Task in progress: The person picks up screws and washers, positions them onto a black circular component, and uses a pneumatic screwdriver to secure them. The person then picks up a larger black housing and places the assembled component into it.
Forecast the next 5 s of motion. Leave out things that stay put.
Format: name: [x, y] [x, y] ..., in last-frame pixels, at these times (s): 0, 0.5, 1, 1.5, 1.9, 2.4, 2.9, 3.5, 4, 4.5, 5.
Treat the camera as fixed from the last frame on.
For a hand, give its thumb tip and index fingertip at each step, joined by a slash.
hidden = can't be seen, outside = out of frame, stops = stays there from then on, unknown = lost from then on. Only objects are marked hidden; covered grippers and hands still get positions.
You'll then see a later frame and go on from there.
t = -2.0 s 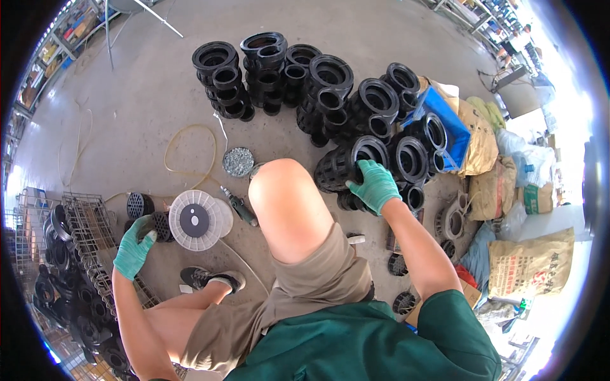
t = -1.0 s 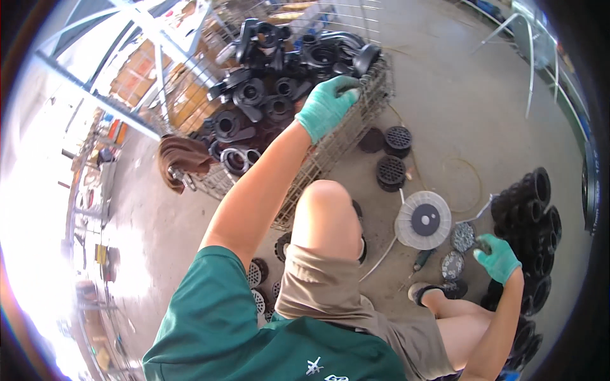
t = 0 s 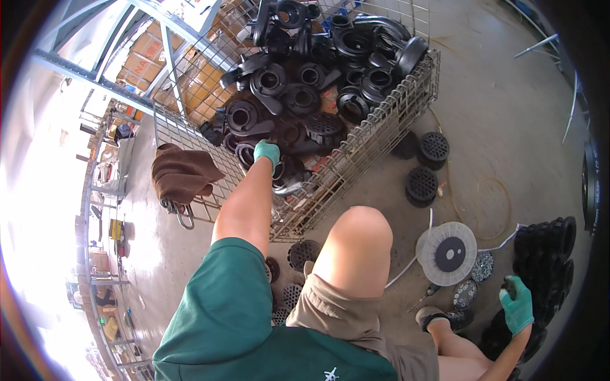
black pump housing: [270, 82] [270, 82] [269, 85] [257, 106] [432, 153] [445, 246] [441, 242] [441, 252] [427, 267] stops
round black perforated cover: [404, 145] [404, 145] [404, 145] [404, 145] [404, 145] [404, 145] [404, 145] [404, 145] [404, 145] [394, 140] [416, 158]
left hand: [276, 150]/[277, 145] [268, 93]/[261, 85] [288, 92]/[270, 86] [261, 76]/[265, 88] [433, 186]/[431, 130] [446, 275]/[442, 255] [450, 272]/[443, 252] [459, 257]/[454, 241] [400, 177]/[398, 155] [399, 151]/[396, 119] [422, 171]/[410, 134]
right hand: [504, 293]/[507, 280] [504, 293]/[507, 282] [501, 294]/[505, 285] [501, 295]/[509, 280] [500, 298]/[506, 284] [503, 311]/[508, 297] [505, 315]/[511, 301] [511, 313]/[517, 298] [498, 325]/[511, 305] [498, 315]/[507, 295] [495, 314]/[507, 296]

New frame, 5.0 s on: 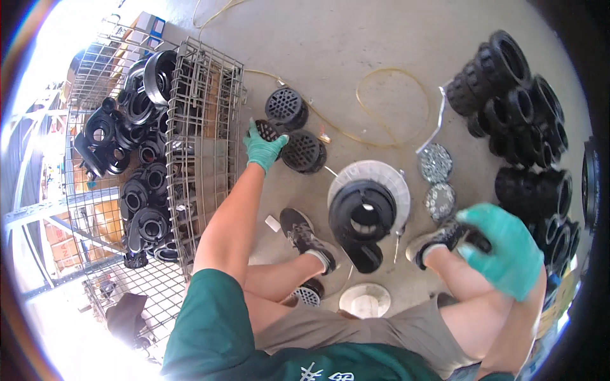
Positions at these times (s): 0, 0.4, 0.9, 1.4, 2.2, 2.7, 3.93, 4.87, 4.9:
round black perforated cover: [267, 136] [350, 211] [373, 218] [371, 232] [363, 211] [363, 211] [370, 222] stops
left hand: [287, 138]/[249, 118] [344, 234]/[348, 153] [377, 235]/[354, 177] [372, 227]/[350, 188] [353, 246]/[333, 178] [356, 248]/[333, 179] [343, 230]/[338, 163] [346, 225]/[349, 160] [345, 229]/[349, 161]
right hand: [470, 247]/[473, 214] [456, 248]/[455, 218] [438, 246]/[437, 218] [415, 230]/[416, 208] [396, 201]/[398, 183] [394, 204]/[399, 187] [444, 172]/[440, 161] [427, 159]/[426, 148] [426, 160]/[425, 148]

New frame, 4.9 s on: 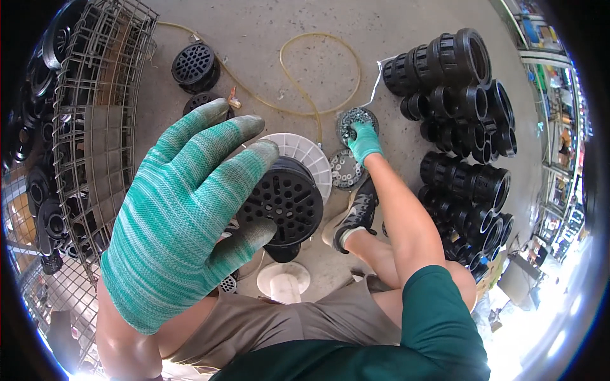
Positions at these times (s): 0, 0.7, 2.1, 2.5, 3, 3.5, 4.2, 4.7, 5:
bunch of silver screws: hidden [371, 138] [290, 250] [287, 263] [239, 216] [261, 183] [315, 206] [316, 219] [321, 254]
bunch of silver washers: hidden hidden hidden hidden hidden hidden [360, 167] [377, 192] [356, 277]
left hand: [262, 235]/[269, 144] [276, 230]/[291, 158] [311, 270]/[337, 235] [274, 253]/[293, 214] [261, 237]/[250, 167] [239, 177]/[254, 147] [291, 207]/[309, 176] [303, 207]/[326, 205] [320, 234]/[346, 230]
right hand: [352, 136]/[352, 123] [371, 134]/[371, 127] [388, 141]/[386, 141] [349, 177]/[349, 168] [338, 180]/[334, 166] [337, 178]/[333, 172] [360, 166]/[355, 169] [388, 193]/[374, 184] [365, 284]/[361, 258]

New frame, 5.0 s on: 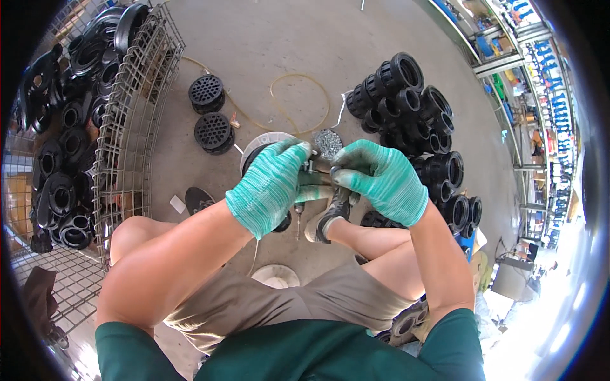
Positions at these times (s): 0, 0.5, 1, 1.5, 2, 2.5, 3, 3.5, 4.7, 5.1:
green pneumatic screwdriver: [299, 207] [299, 207] [299, 207] [299, 207] [299, 207] [299, 207] [299, 207] [299, 207] [334, 152] [426, 111]
bunch of silver screws: [310, 164] [293, 165] [270, 146] [273, 139] [285, 154] [278, 164] [281, 174] [275, 171] hidden hidden
bunch of silver washers: [334, 173] [305, 179] [272, 160] [272, 152] hidden hidden hidden hidden hidden hidden
silver screw with washer: hidden hidden hidden hidden [303, 150] [309, 158] [315, 171] [312, 165] [270, 128] [279, 164]
left hand: [308, 145]/[322, 147] [291, 147]/[304, 148] [267, 122]/[280, 138] [269, 118]/[275, 131] [303, 153]/[301, 142] [312, 172]/[305, 156] [312, 183]/[312, 164] [306, 169]/[307, 158] [267, 130]/[265, 132] [278, 167]/[278, 161]
right hand: [340, 172]/[334, 163] [353, 136]/[347, 133] [322, 187]/[322, 180] [318, 188]/[319, 183] [329, 135]/[326, 132] [320, 166]/[316, 154] [326, 167]/[316, 163] [323, 155]/[317, 153] [324, 160]/[327, 159] [438, 79]/[417, 61]

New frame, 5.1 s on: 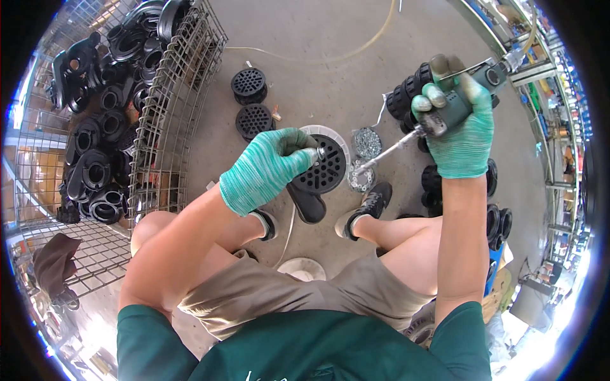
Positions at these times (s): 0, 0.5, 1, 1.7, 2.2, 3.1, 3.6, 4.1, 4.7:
green pneumatic screwdriver: [457, 103] [423, 99] [422, 100] [422, 102] [425, 102] [390, 115] [374, 117] [354, 114] [397, 90]
silver screw with washer: [320, 152] [316, 146] [313, 144] [316, 148] [315, 131] [320, 141] hidden hidden [315, 142]
left hand: [318, 155]/[319, 150] [316, 147]/[313, 141] [313, 143]/[312, 142] [314, 147]/[317, 157] [312, 138]/[311, 127] [315, 149]/[310, 138] [317, 145]/[309, 139] [316, 156]/[313, 139] [298, 129]/[304, 125]
right hand: [471, 78]/[451, 61] [429, 74]/[429, 63] [427, 77]/[427, 67] [434, 78]/[427, 69] [440, 77]/[431, 75] [372, 112]/[381, 89] [348, 120]/[358, 92] [323, 127]/[326, 103] [366, 97]/[370, 67]

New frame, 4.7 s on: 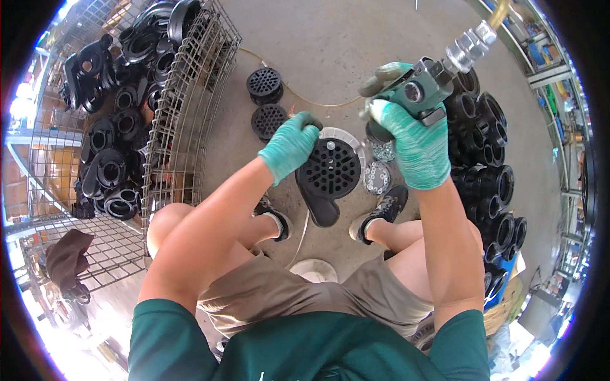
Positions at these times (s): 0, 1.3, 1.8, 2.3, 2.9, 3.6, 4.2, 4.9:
green pneumatic screwdriver: [412, 95] [381, 138] [368, 142] [375, 140] [420, 118] [428, 119] stops
bunch of silver screws: hidden [328, 141] [336, 143] [341, 145] [347, 147] [347, 139] [344, 137] hidden
bunch of silver washers: hidden [331, 150] [334, 156] [337, 157] [342, 159] [348, 152] hidden hidden
left hand: [313, 133]/[319, 129] [324, 131]/[337, 123] [333, 126]/[346, 123] [344, 125]/[354, 145] [353, 158]/[361, 135] [351, 152]/[364, 130] [356, 142]/[361, 138] [355, 146]/[350, 152]
right hand: [379, 104]/[383, 72] [360, 160]/[362, 137] [353, 159]/[361, 131] [357, 157]/[365, 131] [391, 130]/[397, 119] [397, 129]/[403, 119] [400, 130]/[407, 119] [396, 136]/[401, 119]

